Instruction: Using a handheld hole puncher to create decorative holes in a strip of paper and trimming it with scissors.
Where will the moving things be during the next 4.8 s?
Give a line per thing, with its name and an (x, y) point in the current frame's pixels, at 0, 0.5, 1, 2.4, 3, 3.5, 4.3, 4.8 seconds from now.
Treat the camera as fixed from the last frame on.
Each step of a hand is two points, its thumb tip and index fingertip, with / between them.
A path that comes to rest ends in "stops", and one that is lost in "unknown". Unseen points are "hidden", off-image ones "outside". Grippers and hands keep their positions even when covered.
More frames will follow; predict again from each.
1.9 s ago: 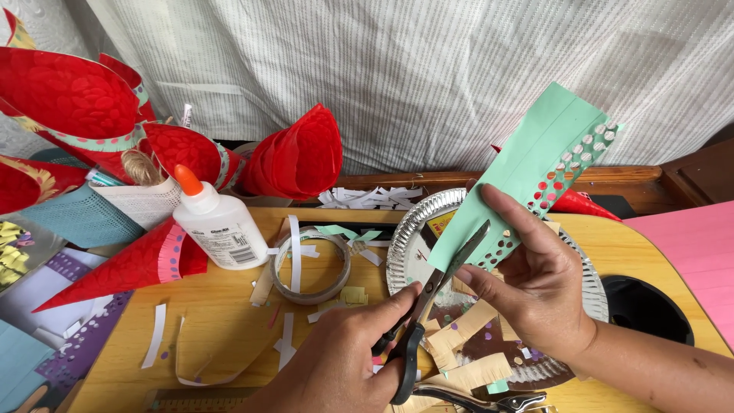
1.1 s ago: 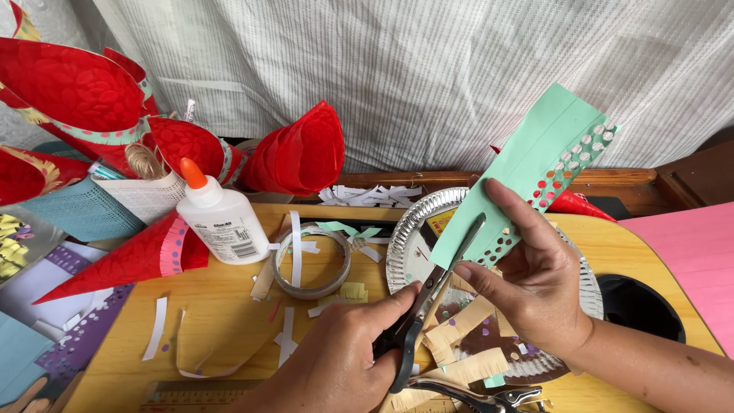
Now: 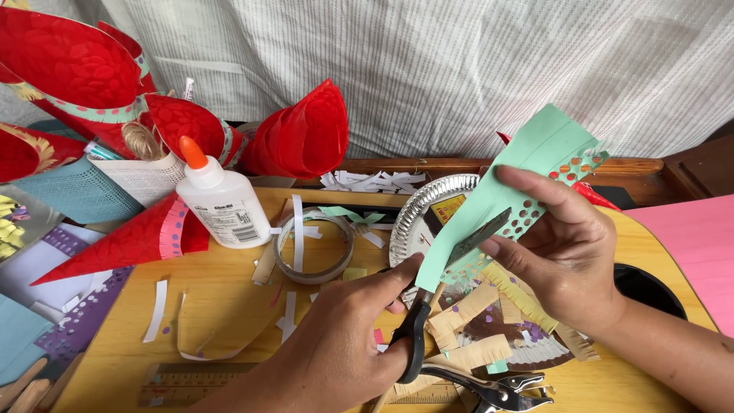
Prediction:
black-handled scissors: (427, 289) (427, 291) (429, 291) (423, 295) (416, 309) (421, 299) (428, 296) (429, 294)
mint green paper strip with punched holes: (516, 197) (515, 198) (514, 199) (497, 216) (496, 218) (497, 255) (484, 280) (482, 280)
left hand: (413, 332)/(432, 257) (409, 327)/(442, 261) (405, 324)/(431, 307) (410, 331)/(429, 259) (407, 329)/(428, 262) (401, 337)/(426, 277) (400, 339)/(432, 278) (405, 335)/(428, 276)
right hand: (484, 250)/(504, 177) (487, 248)/(510, 172) (484, 247)/(507, 171) (483, 250)/(503, 177) (482, 249)/(502, 178) (528, 232)/(515, 201) (505, 255)/(486, 228) (502, 254)/(485, 226)

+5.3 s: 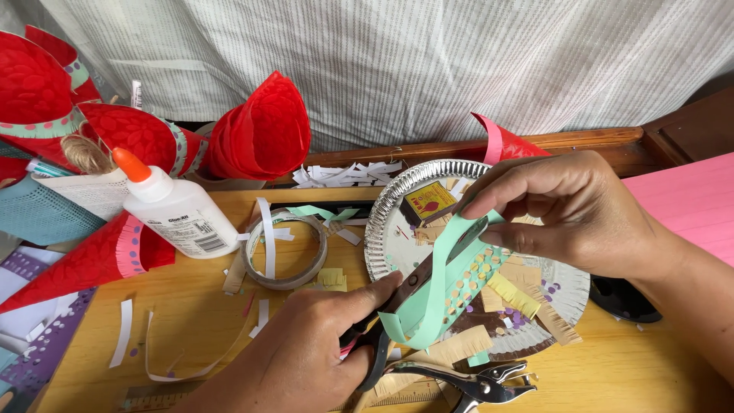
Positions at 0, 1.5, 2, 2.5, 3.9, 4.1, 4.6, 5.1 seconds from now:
black-handled scissors: (406, 291) (301, 259) (267, 256) (272, 259) (263, 271) stops
metal hole puncher: (475, 384) (475, 384) (475, 384) (475, 384) (475, 384) (475, 384) (519, 389) (397, 252)
mint green paper strip with punched holes: (459, 275) (572, 180) (555, 200) (531, 390) (468, 168) (488, 160) (503, 146) (485, 141)
plain mint green paper strip: hidden (512, 99) (472, 128) (362, 355) (307, 350) stops
left hand: (381, 338)/(404, 276) (243, 303)/(288, 237) (221, 308)/(226, 290) (221, 293)/(227, 303) (451, 326)/(425, 335) outside/(466, 397) (485, 399)/(482, 384) (392, 223)/(409, 246)
right hand: (484, 238)/(466, 214) (613, 123)/(592, 96) (569, 147)/(541, 128) (487, 291)/(441, 289) (456, 233)/(453, 234) (458, 229)/(464, 231) (469, 220)/(470, 213) (473, 214)/(487, 159)

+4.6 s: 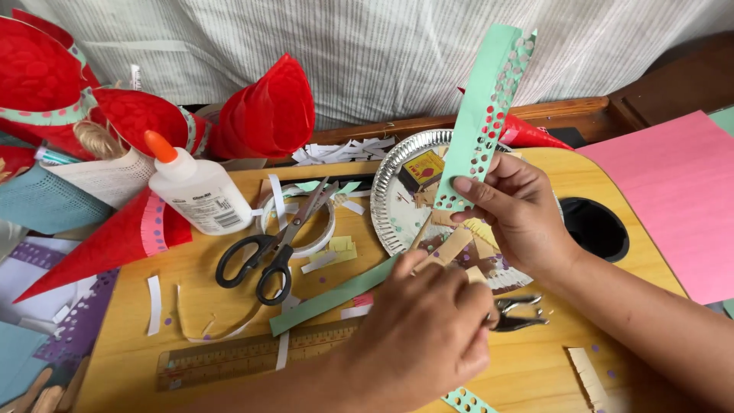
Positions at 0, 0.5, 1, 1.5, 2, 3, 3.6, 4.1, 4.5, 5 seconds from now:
metal hole puncher: (507, 314) (400, 216) (417, 225) (425, 212) (427, 223) (432, 232) (433, 234) (431, 237) (430, 238) (430, 243)
mint green paper strip with punched holes: (486, 119) (471, 115) (473, 116) (481, 132) (471, 141) (455, 151) (454, 153) (455, 155) (455, 160) (454, 167)
left hand: (481, 326)/(478, 314) (395, 192)/(410, 210) (406, 258)/(436, 246) (421, 235)/(448, 218) (426, 243)/(447, 221) (423, 250)/(445, 226) (431, 252)/(439, 245) (428, 260)/(404, 266) (426, 261)/(390, 264) (427, 265)/(388, 264)
right hand: (459, 185)/(460, 179) (463, 179)/(473, 131) (474, 197)/(466, 160) (484, 220)/(476, 173) (476, 229)/(467, 182) (465, 240)/(454, 197) (462, 242)/(452, 200) (463, 243)/(453, 201) (464, 243)/(458, 189) (463, 225)/(461, 263)

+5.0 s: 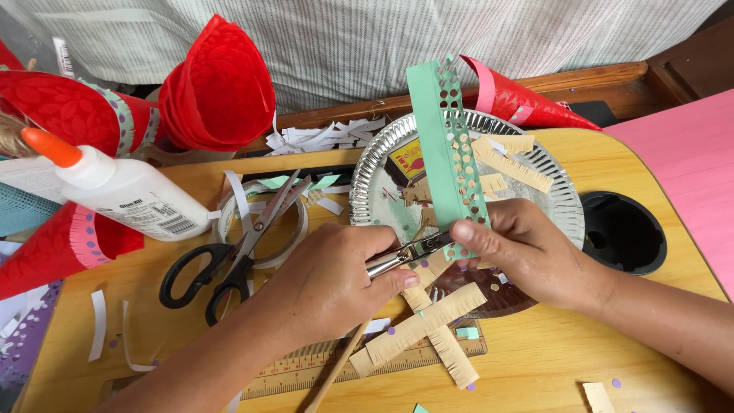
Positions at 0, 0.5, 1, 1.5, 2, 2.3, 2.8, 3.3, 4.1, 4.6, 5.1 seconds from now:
mint green paper strip with punched holes: (448, 156) (451, 153) (446, 158) (443, 159) (425, 168) (435, 160) (447, 154) (451, 145) (451, 145) (459, 159) (471, 162)
right hand: (456, 230)/(454, 272) (447, 226)/(480, 262) (449, 228)/(488, 264) (445, 223)/(484, 262) (480, 255)/(446, 207) (476, 255)/(448, 208) (476, 246)/(454, 202) (478, 248)/(460, 200) (475, 243)/(459, 199) (503, 201)/(452, 203) (442, 240)/(488, 277)

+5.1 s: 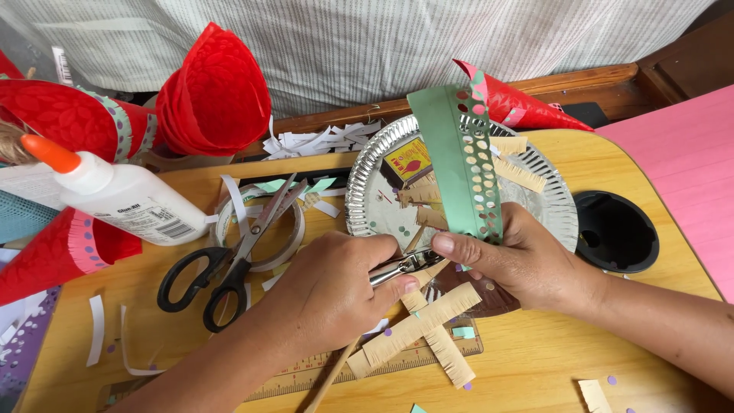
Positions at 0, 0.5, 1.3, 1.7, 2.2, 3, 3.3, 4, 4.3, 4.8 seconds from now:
mint green paper strip with punched holes: (462, 164) (464, 177) (467, 183) (440, 173) (463, 153) (443, 171) (442, 172) stops
left hand: (412, 282)/(372, 280) (416, 282)/(367, 281) (415, 281)/(366, 283) (412, 277)/(349, 276) (411, 280)/(351, 286) (406, 284)/(356, 288) (408, 284)/(362, 290) stops
right hand: (435, 241)/(480, 278) (436, 240)/(471, 265) (439, 241)/(477, 264) (480, 237)/(443, 191) (472, 257)/(443, 209) (466, 261)/(435, 223) (465, 263)/(433, 223) (461, 262)/(432, 226) (461, 264)/(435, 227) (467, 258)/(440, 207)

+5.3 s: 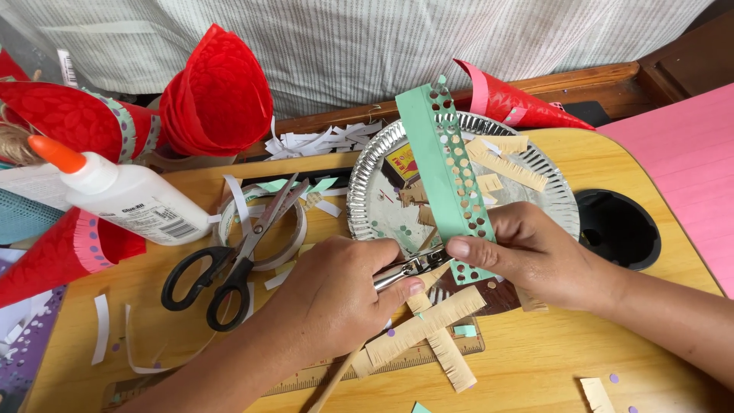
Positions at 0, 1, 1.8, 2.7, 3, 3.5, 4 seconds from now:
mint green paper strip with punched holes: (447, 181) (446, 184) (445, 184) (454, 167) stops
right hand: (452, 246)/(493, 278) (451, 242)/(495, 270) (484, 215)/(461, 151) (472, 253)/(448, 211) (473, 253)/(448, 211) (473, 254)/(450, 211) (475, 243)/(457, 163)

